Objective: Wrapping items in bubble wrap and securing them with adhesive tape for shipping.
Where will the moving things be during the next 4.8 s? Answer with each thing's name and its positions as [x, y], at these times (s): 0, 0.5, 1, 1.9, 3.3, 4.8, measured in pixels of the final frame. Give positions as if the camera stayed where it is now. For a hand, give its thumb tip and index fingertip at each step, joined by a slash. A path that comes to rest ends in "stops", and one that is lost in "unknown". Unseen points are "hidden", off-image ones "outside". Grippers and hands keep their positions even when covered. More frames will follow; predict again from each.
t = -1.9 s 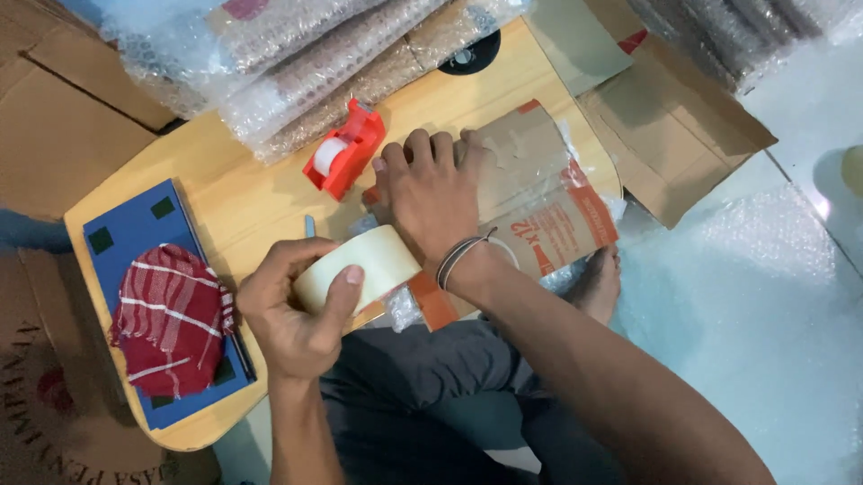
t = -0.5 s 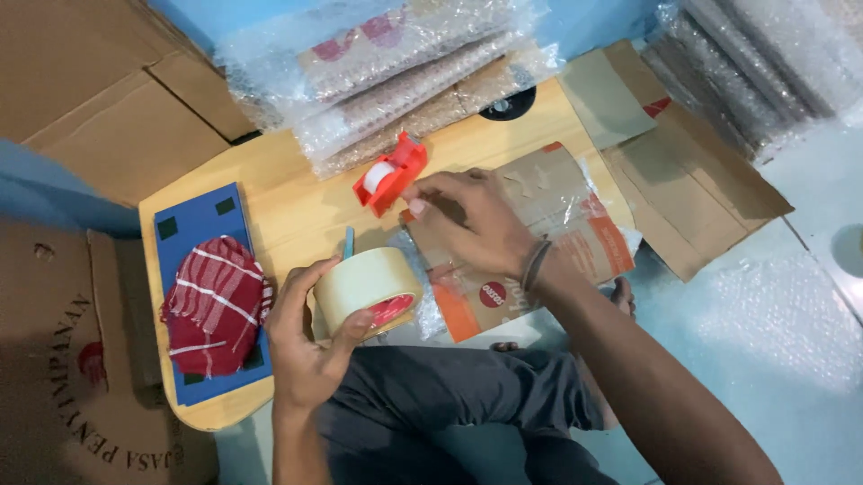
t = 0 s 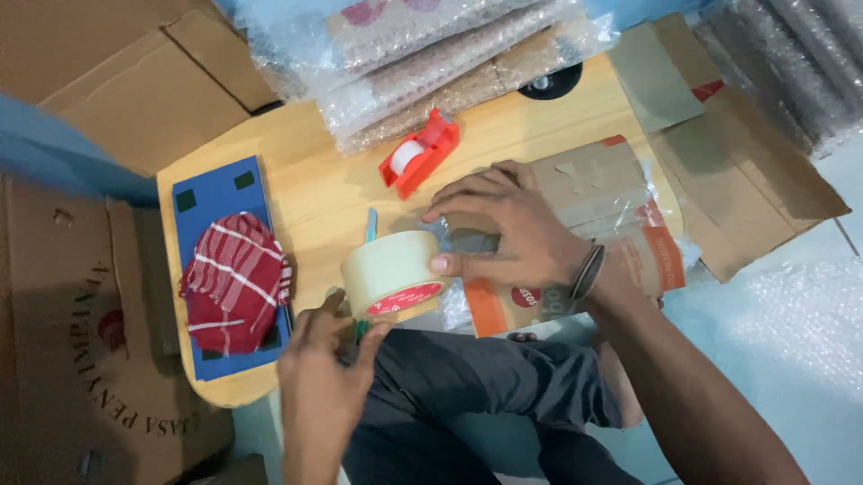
roll of clear packing tape: [395, 275] [400, 246] [424, 205] [423, 205] [413, 202] [416, 191]
teal utility knife: [365, 276] [347, 317] [403, 331] [485, 294] [444, 321] [419, 301]
brown and orange cardboard package: [560, 240] [572, 256] [581, 280] [579, 281] [548, 310] [532, 315]
left hand: [384, 328]/[337, 300] [349, 371]/[337, 357] [406, 405]/[394, 364] [484, 331]/[483, 279] [443, 348]/[428, 326] [414, 328]/[406, 326]
right hand: [439, 272]/[432, 227] [439, 255]/[453, 200] [460, 226]/[481, 191] [458, 223]/[480, 191] [450, 216]/[484, 194] [452, 212]/[498, 198]

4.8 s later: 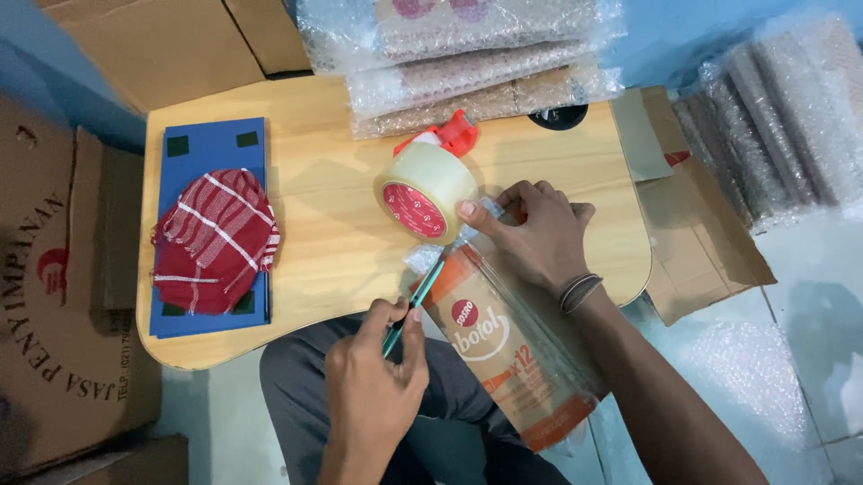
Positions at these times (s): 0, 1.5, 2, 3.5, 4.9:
roll of clear packing tape: [426, 193] [422, 191] [420, 193] [345, 191] [307, 171]
teal utility knife: [414, 300] [441, 275] [409, 297] [294, 148] [398, 227]
brown and orange cardboard package: [519, 330] [517, 329] [512, 329] [520, 329] [526, 309]
left hand: [410, 325]/[403, 322] [437, 294]/[433, 288] [404, 321]/[397, 318] [381, 197]/[308, 215] [390, 262]/[373, 271]
right hand: [463, 218]/[499, 214] [457, 216]/[495, 220] [456, 215]/[496, 218] [449, 250]/[492, 221] [508, 170]/[500, 169]

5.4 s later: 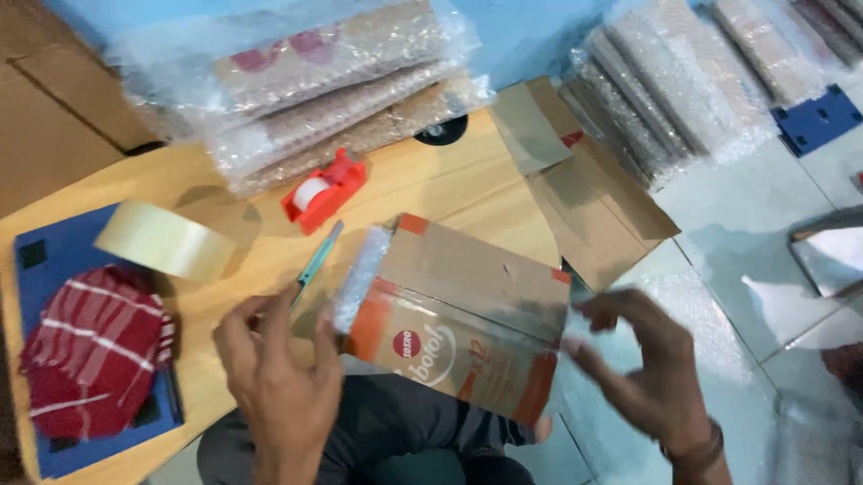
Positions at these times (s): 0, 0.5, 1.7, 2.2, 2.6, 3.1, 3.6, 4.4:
brown and orange cardboard package: [456, 317] [473, 312] stops
left hand: [324, 322]/[295, 286] [474, 333]/[468, 306] [477, 332]/[464, 300] [475, 333]/[466, 296] [474, 332]/[465, 295] [472, 327]/[462, 296] [479, 333]/[465, 296] [473, 329]/[461, 297]
right hand: [569, 347]/[579, 315] [572, 372]/[574, 361] [617, 392]/[617, 402] [575, 337]/[553, 344] [563, 340]/[564, 338] [556, 332]/[571, 312] [667, 311]/[638, 310] [551, 265]/[532, 267]

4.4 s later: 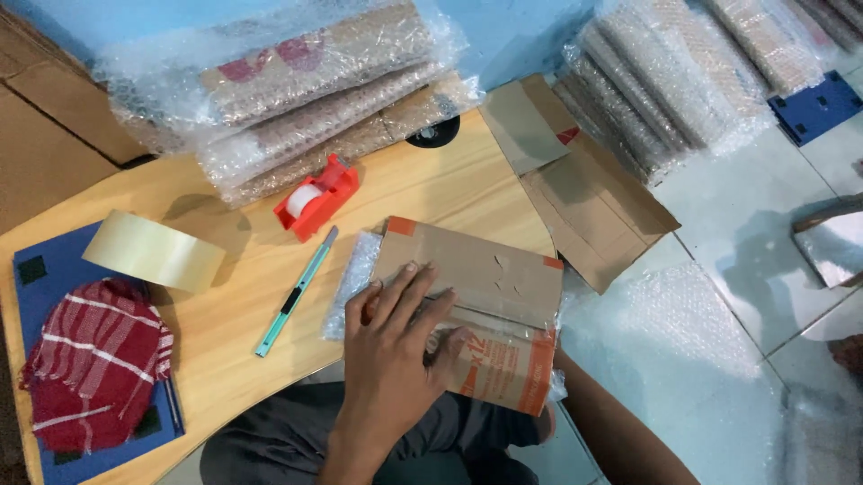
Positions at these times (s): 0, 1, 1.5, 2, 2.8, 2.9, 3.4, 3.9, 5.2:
left hand: [462, 333]/[450, 302] [462, 332]/[450, 301] [466, 331]/[452, 298] [465, 334]/[453, 299] [469, 333]/[452, 301] [465, 338]/[451, 302] [513, 370]/[480, 311] [500, 382]/[515, 315] [440, 378]/[458, 326]
right hand: [545, 266]/[526, 268] [553, 265]/[538, 259] [560, 269]/[544, 258] [581, 299]/[555, 278] [531, 323]/[529, 336] [520, 326]/[528, 330] [538, 323]/[530, 323] [538, 317]/[529, 322] [547, 318]/[532, 343]

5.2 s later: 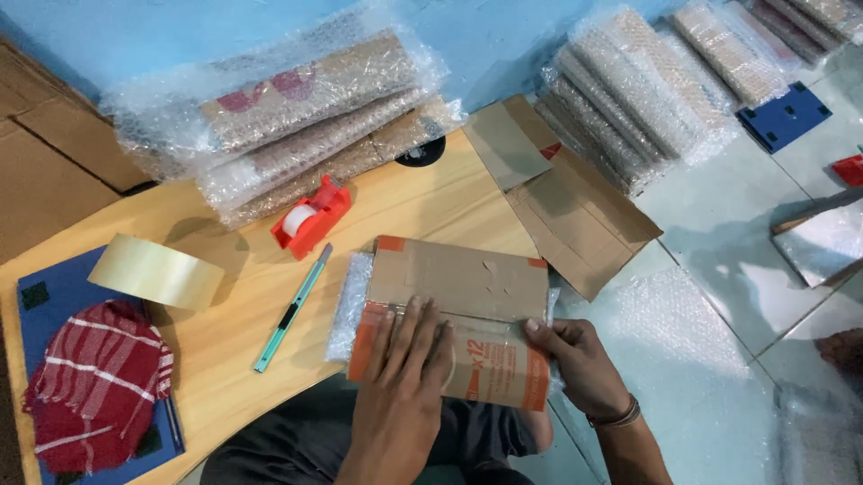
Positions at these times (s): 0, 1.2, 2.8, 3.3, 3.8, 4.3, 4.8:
brown and orange cardboard package: [452, 321] [429, 289] [453, 282] [453, 282] [453, 282] [453, 282] [440, 279]
bubble wrap sheet: [667, 344] [667, 344] hidden [498, 258] [426, 174] [434, 185] [496, 198]
left hand: [435, 384]/[450, 332] [398, 387]/[379, 336] [611, 448]/[597, 315] [409, 279]/[361, 159] outside [365, 320]/[352, 238] [411, 374]/[425, 220]
right hand: [536, 324]/[524, 348] [603, 333]/[608, 315] unknown

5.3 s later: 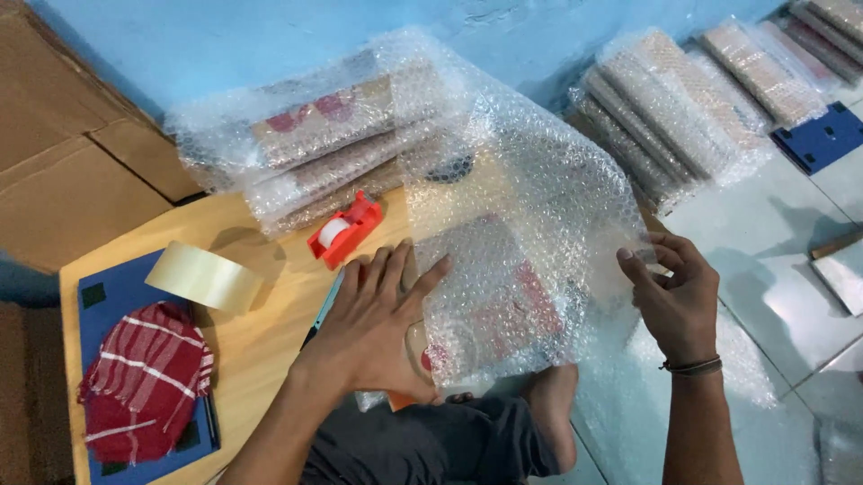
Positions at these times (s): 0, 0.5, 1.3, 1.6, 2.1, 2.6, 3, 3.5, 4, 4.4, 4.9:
brown and orange cardboard package: [452, 313] [366, 359] [359, 350] [496, 298] [502, 283] [498, 291] [489, 294] [482, 292] [482, 286] [476, 287] [475, 292]
bubble wrap sheet: [512, 222] [501, 218] [487, 197] [486, 187] [482, 207] [494, 212] [482, 215] [474, 206] [461, 206] [454, 212] [451, 215]
left hand: [433, 404]/[443, 256] outside/[373, 316] outside/[335, 309] [412, 410]/[479, 253] [443, 361]/[503, 252] [439, 319]/[409, 261] [412, 333]/[375, 297] [403, 353]/[376, 312] [405, 347]/[378, 290] [399, 347]/[369, 302] [479, 389]/[466, 320]
right hand: [626, 258]/[644, 240] [607, 256]/[624, 237] [548, 284]/[560, 254] [565, 330]/[560, 286] [629, 304]/[592, 293] [587, 311]/[579, 292] [579, 313]/[571, 287] [570, 288]/[564, 277] [563, 290]/[551, 283] [581, 310]/[581, 278] [575, 342]/[557, 331]

